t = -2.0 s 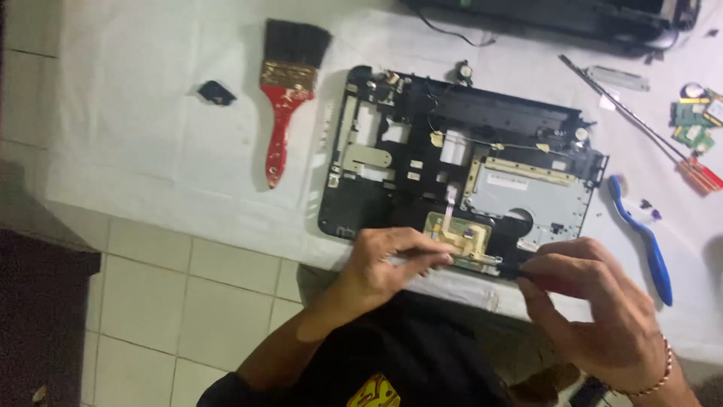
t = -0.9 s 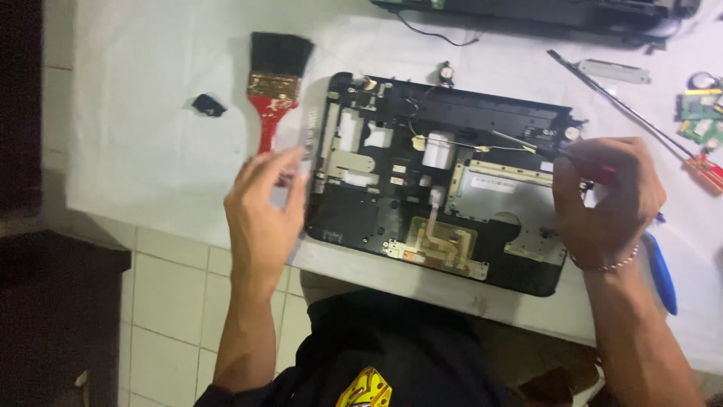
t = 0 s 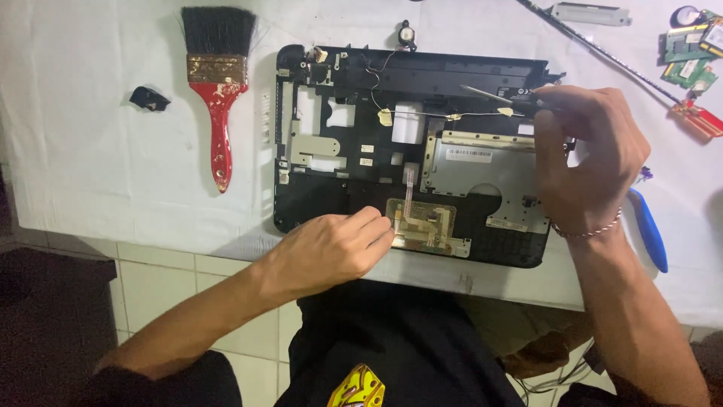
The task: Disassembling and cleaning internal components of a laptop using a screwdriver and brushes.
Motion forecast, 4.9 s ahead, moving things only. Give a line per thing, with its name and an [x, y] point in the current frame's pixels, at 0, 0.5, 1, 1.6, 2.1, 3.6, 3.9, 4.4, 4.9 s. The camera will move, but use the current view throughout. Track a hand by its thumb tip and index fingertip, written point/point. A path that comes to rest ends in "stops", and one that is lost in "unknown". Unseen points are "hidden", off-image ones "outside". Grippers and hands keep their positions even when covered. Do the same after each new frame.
small screwdriver with red and black handle: [522, 104] [523, 104] [522, 105] [523, 105] [520, 104] [521, 104] [586, 104] [530, 305] [531, 304]
narrow brown circuit board with ribbon cable: [423, 248] [423, 246] [424, 246] [425, 246] [424, 245] [432, 224] [437, 217] stops
left hand: [370, 222]/[371, 240] [381, 237]/[391, 233] [375, 238]/[392, 237] [405, 247]/[398, 231] [406, 244]/[405, 239] [435, 227]/[435, 218] [437, 218]/[440, 215] [431, 219]/[433, 216] [432, 221]/[433, 217]
right hand: [546, 105]/[541, 98] [548, 105]/[543, 98] [546, 107]/[541, 100] [544, 103]/[538, 100] [538, 104]/[536, 96] [535, 104]/[530, 97] [606, 96]/[580, 74] [499, 279]/[481, 252] [492, 287]/[474, 250]

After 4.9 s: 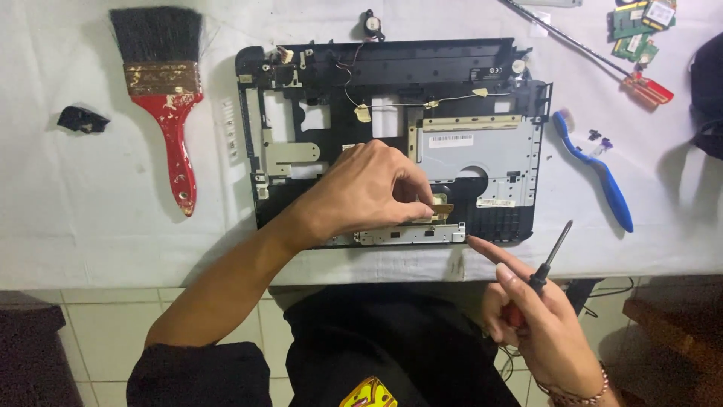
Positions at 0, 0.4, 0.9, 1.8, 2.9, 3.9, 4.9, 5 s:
small screwdriver with red and black handle: [538, 279] [541, 278] [540, 271] [485, 249] [471, 233] [565, 150] [515, 56] [514, 56]
perforated metal touchpad bracket: [410, 235] [410, 235] [410, 235] [410, 235] [415, 230] [457, 140] [423, 73] [424, 74]
narrow brown circuit board with ribbon cable: [430, 209] [431, 209] [430, 209] [431, 209] [426, 213] [413, 239] stops
left hand: [430, 214]/[428, 209] [430, 212]/[427, 208] [428, 212]/[427, 208] [428, 211]/[424, 208] [426, 216]/[422, 209] [428, 205]/[442, 169] [381, 75]/[383, 30] [380, 73]/[381, 38]
right hand: [500, 269]/[471, 236] [507, 267]/[472, 239] [510, 259]/[466, 242] [443, 250]/[454, 213] [444, 250]/[454, 213] [511, 150]/[534, 143] [488, 65]/[473, 23] [489, 70]/[467, 39]

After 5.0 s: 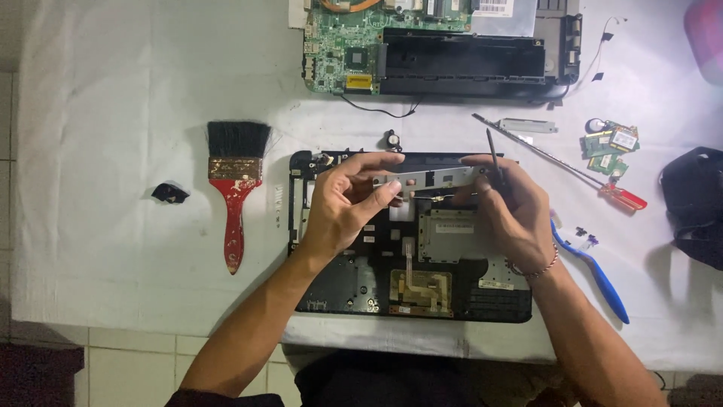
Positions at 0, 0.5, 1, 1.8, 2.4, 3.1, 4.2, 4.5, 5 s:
small screwdriver with red and black handle: [498, 174] [486, 188] [504, 177] [521, 175] stops
perforated metal touchpad bracket: [432, 179] [425, 192] [435, 183] [447, 182] [450, 184] stops
left hand: [397, 184]/[399, 159] [402, 190]/[402, 178] [389, 178]/[407, 159] [399, 181]/[402, 177] [400, 191]/[410, 180] stops
right hand: [479, 183]/[463, 159] [456, 194]/[457, 185] [484, 177]/[474, 189] [497, 167]/[483, 189] [503, 163]/[489, 183] [503, 164]/[491, 182] stops

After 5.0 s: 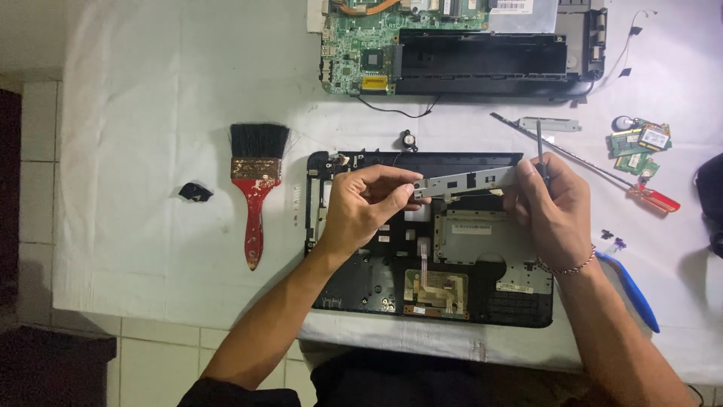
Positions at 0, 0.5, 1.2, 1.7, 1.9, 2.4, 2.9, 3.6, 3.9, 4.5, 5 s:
small screwdriver with red and black handle: [541, 168] [541, 168] [546, 169] [549, 170] [551, 170] [524, 193] [498, 213] [462, 204] stops
perforated metal touchpad bracket: [467, 181] [467, 184] [470, 178] [471, 179] [472, 181] [460, 178] [427, 190] [403, 197] [405, 209] [408, 224] [403, 224]
blue toothbrush: [621, 271] [621, 271] [621, 271] [621, 271] [621, 271] [621, 271] [621, 271] [621, 271] [621, 271] [472, 251] [468, 216]
left hand: [415, 188]/[422, 178] [417, 194]/[424, 182] [420, 194]/[418, 178] [423, 194]/[421, 182] [422, 195]/[422, 184] [405, 180]/[406, 162] [403, 178]/[403, 164] [398, 168]/[395, 171] [403, 179]/[395, 197] [410, 183]/[421, 180] [406, 180]/[419, 185]
right hand: [525, 160]/[513, 178] [520, 162]/[507, 180] [524, 162]/[513, 182] [527, 164]/[526, 185] [528, 161]/[525, 185] [513, 169]/[501, 186] [470, 210]/[467, 227] [462, 212]/[469, 196] [598, 250]/[615, 235] [487, 258]/[486, 241] [485, 223]/[489, 218]

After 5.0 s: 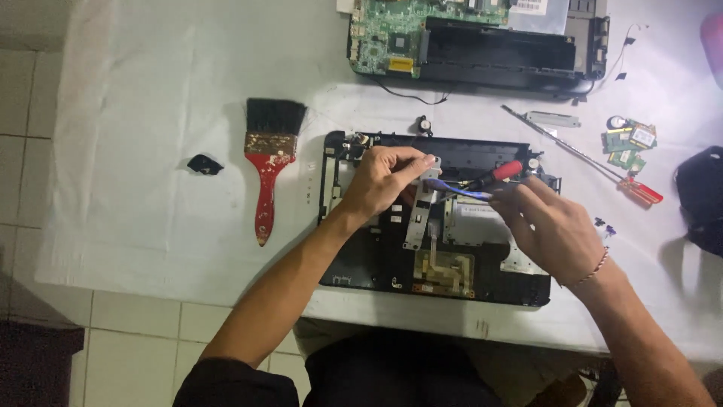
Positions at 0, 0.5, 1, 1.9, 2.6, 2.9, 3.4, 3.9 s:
perforated metal touchpad bracket: [423, 203] [422, 205] [422, 201] [419, 196] [422, 200] [423, 197] [421, 187] [413, 178]
blue toothbrush: [488, 197] [489, 201] [480, 238] [470, 248] [487, 213] [477, 205] [472, 192] [477, 195]
left hand: [430, 161]/[439, 168] [432, 163]/[440, 168] [430, 159]/[437, 170] [424, 153]/[429, 167] [430, 159]/[431, 173] [428, 155]/[435, 162] [418, 142]/[425, 158] [407, 131]/[412, 144]
right hand: [497, 208]/[500, 203] [497, 213]/[500, 209] [487, 243]/[476, 238] [476, 258]/[475, 249] [490, 224]/[490, 219] [483, 209]/[475, 200] [477, 189]/[474, 191] [474, 199]/[471, 193]

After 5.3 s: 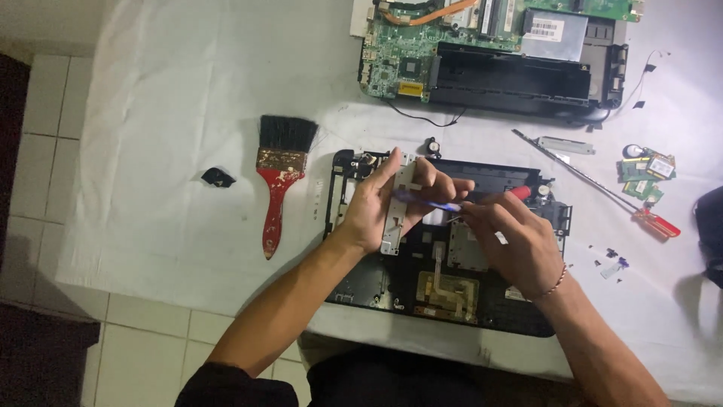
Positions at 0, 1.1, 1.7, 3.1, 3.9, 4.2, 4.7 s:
perforated metal touchpad bracket: [398, 205] [395, 202] [407, 210] [391, 192] [389, 193] [399, 201] [405, 204]
blue toothbrush: [461, 208] [454, 235] [469, 208] [460, 238] [459, 247] [457, 240] [457, 230]
left hand: [393, 149]/[430, 183] [389, 147]/[434, 176] [411, 157]/[473, 175] [381, 139]/[433, 149] [378, 136]/[433, 149] [394, 147]/[449, 166] [402, 149]/[460, 174]
right hand: [470, 215]/[468, 214] [459, 245]/[465, 248] [480, 217]/[477, 218] [464, 250]/[466, 252] [467, 253]/[465, 252] [463, 251]/[466, 251] [463, 240]/[469, 237]

